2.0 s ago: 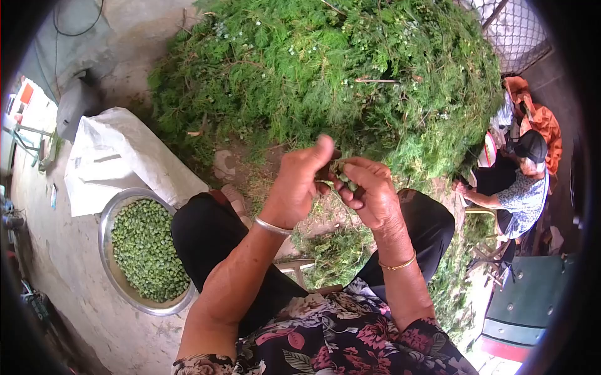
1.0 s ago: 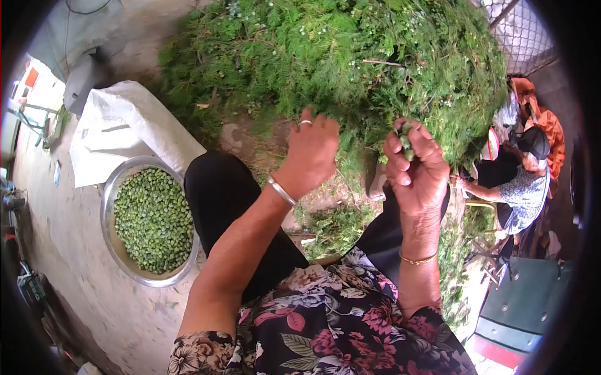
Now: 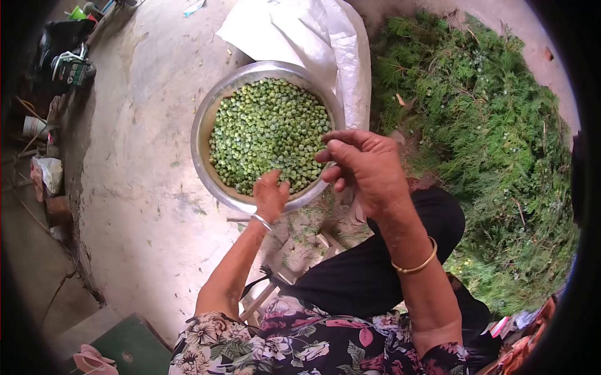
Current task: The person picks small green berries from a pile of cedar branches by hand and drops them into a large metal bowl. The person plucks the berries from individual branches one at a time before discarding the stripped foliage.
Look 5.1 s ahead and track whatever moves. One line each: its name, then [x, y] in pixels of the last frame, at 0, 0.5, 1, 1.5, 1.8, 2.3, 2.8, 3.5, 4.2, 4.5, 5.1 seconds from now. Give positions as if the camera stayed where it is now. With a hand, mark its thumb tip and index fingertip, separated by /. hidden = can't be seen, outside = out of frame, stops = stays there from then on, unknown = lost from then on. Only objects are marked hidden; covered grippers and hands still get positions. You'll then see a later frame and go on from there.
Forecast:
left hand: [283, 179]/[281, 172] [283, 134]/[282, 130] [261, 169]/[261, 160] [254, 159]/[253, 159] [257, 156]/[259, 153] [267, 134]/[264, 136] [291, 132]/[285, 133] [325, 146]/[327, 145] [318, 232]/[317, 230] [286, 224]/[288, 223] [292, 250]/[292, 250]
right hand: [336, 146]/[328, 136] [354, 112]/[347, 116] [351, 113]/[343, 119] [350, 116]/[341, 125] [351, 113]/[344, 118] [363, 113]/[355, 120] [358, 113]/[352, 120] [328, 161]/[335, 157] [369, 159]/[362, 151] [393, 158]/[387, 157] [385, 160]/[383, 155]

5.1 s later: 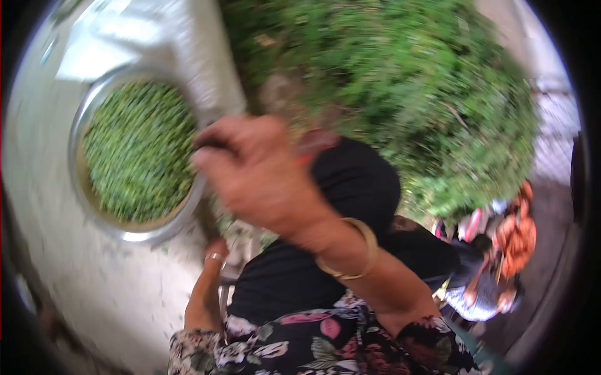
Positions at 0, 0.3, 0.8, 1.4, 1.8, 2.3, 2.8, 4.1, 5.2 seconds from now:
dark green cedar branch: hidden hidden hidden [459, 171] [411, 156] [480, 188] hidden hidden hidden
left hand: [223, 244]/[223, 244] [218, 217]/[221, 215] [435, 138]/[437, 124] [426, 168]/[425, 166] [366, 157]/[365, 153] [448, 145]/[450, 139] [368, 151]/[366, 146] [394, 166]/[403, 164] [359, 179]/[362, 177]
right hand: [204, 156]/[204, 146] [340, 250]/[346, 224] [474, 202]/[476, 197] [480, 213]/[483, 209] [473, 217]/[477, 212] [468, 217]/[474, 214] [454, 228]/[457, 224] [459, 227]/[459, 220] [454, 237]/[453, 230]

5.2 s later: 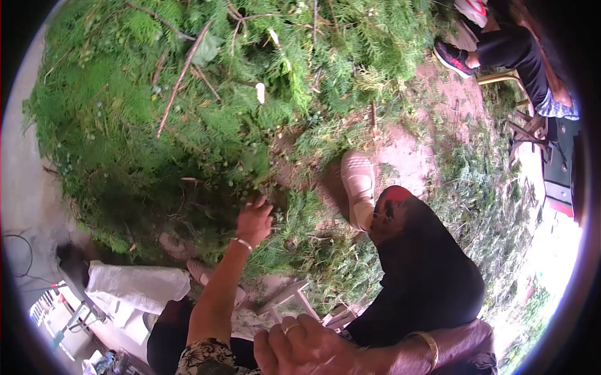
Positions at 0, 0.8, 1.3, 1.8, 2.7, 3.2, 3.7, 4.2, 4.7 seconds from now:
forked cedar branch: hidden hidden hidden [190, 188] [124, 252] [111, 301] [129, 227] [74, 177] hidden
left hand: [267, 217]/[269, 209] [268, 202]/[268, 193] [267, 216]/[269, 201] [197, 218]/[199, 205] [95, 293]/[86, 283] [93, 321]/[86, 315] [95, 306]/[79, 285] [97, 280]/[106, 276] unknown
right hand: [280, 365]/[282, 346] [276, 358]/[276, 335] [271, 357]/[266, 329] [306, 284]/[299, 273] [236, 315]/[252, 303] [187, 340]/[143, 318] [150, 332]/[150, 328] [194, 316]/[208, 280] [266, 261]/[274, 247]

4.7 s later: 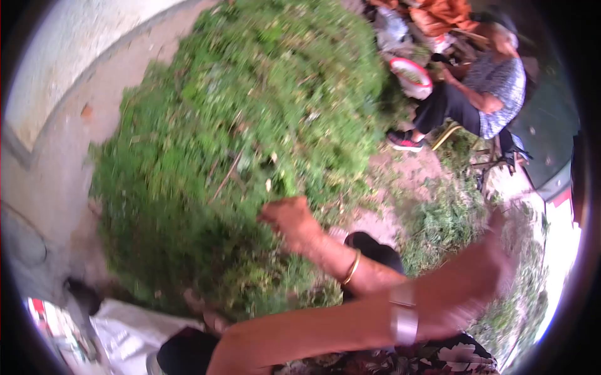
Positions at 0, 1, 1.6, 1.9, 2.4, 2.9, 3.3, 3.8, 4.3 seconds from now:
feathery green cedar sprig: hidden hidden [251, 265] [252, 260] [231, 236] [259, 221] [262, 212] [251, 224] [238, 224]
left hand: [419, 250]/[422, 227] [270, 300]/[264, 295] [247, 274]/[245, 278] [240, 264]/[248, 258] [209, 247]/[221, 243] [286, 279]/[281, 274] [294, 280]/[292, 279] [234, 270]/[231, 259] [239, 264]/[236, 255]
right hand: [267, 214]/[271, 217] [253, 220]/[255, 220] [251, 222]/[254, 226] [264, 215]/[266, 218] [265, 241]/[270, 241] [267, 217]/[275, 225] [265, 210]/[272, 216] [269, 224]/[277, 227] [258, 266]/[247, 259]

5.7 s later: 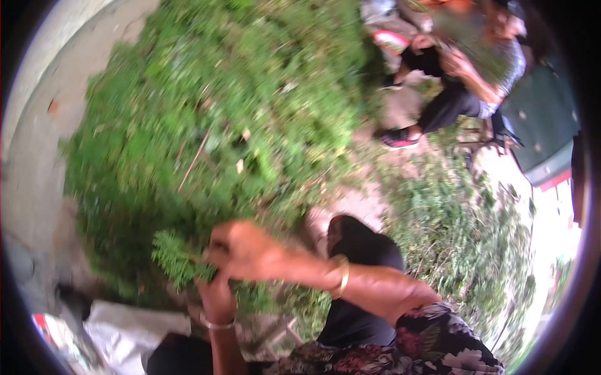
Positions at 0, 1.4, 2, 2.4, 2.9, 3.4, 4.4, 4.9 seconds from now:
fan-shaped green cedar sprig: [184, 260] [189, 226] [176, 244] [178, 235] [180, 236] [171, 258] hidden hidden
left hand: [227, 273]/[227, 259] [215, 253]/[216, 249] [212, 256]/[212, 255] [210, 261]/[211, 261] [215, 261]/[216, 252] [211, 267]/[212, 255] [201, 232]/[201, 221] [149, 286]/[156, 284]
right hand: [217, 252]/[219, 245] [229, 252]/[226, 244] [210, 250]/[207, 246] [221, 254]/[215, 245] [226, 258]/[219, 237] [204, 240]/[208, 244] [232, 196]/[225, 206] [206, 264]/[197, 260]

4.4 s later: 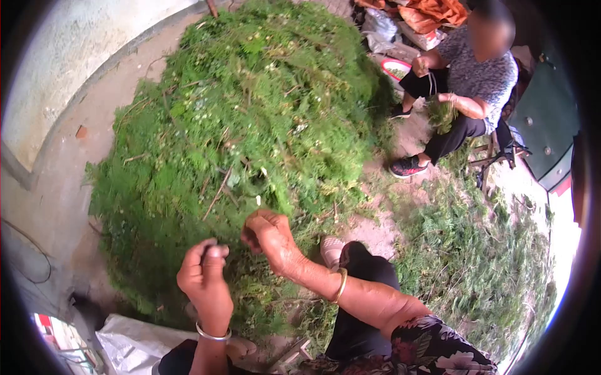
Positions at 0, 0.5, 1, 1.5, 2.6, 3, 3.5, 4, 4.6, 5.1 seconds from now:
yellow-green cedar sprig with berries: hidden hidden [240, 292] [240, 292] [240, 292] [237, 273] [186, 233] [185, 241] [191, 243] [214, 252]
left hand: [225, 250]/[225, 242] [174, 297]/[181, 296] [138, 373]/outside unknown
right hand: [250, 224]/[244, 232] [226, 278]/[219, 275] [227, 248]/[226, 251] unknown

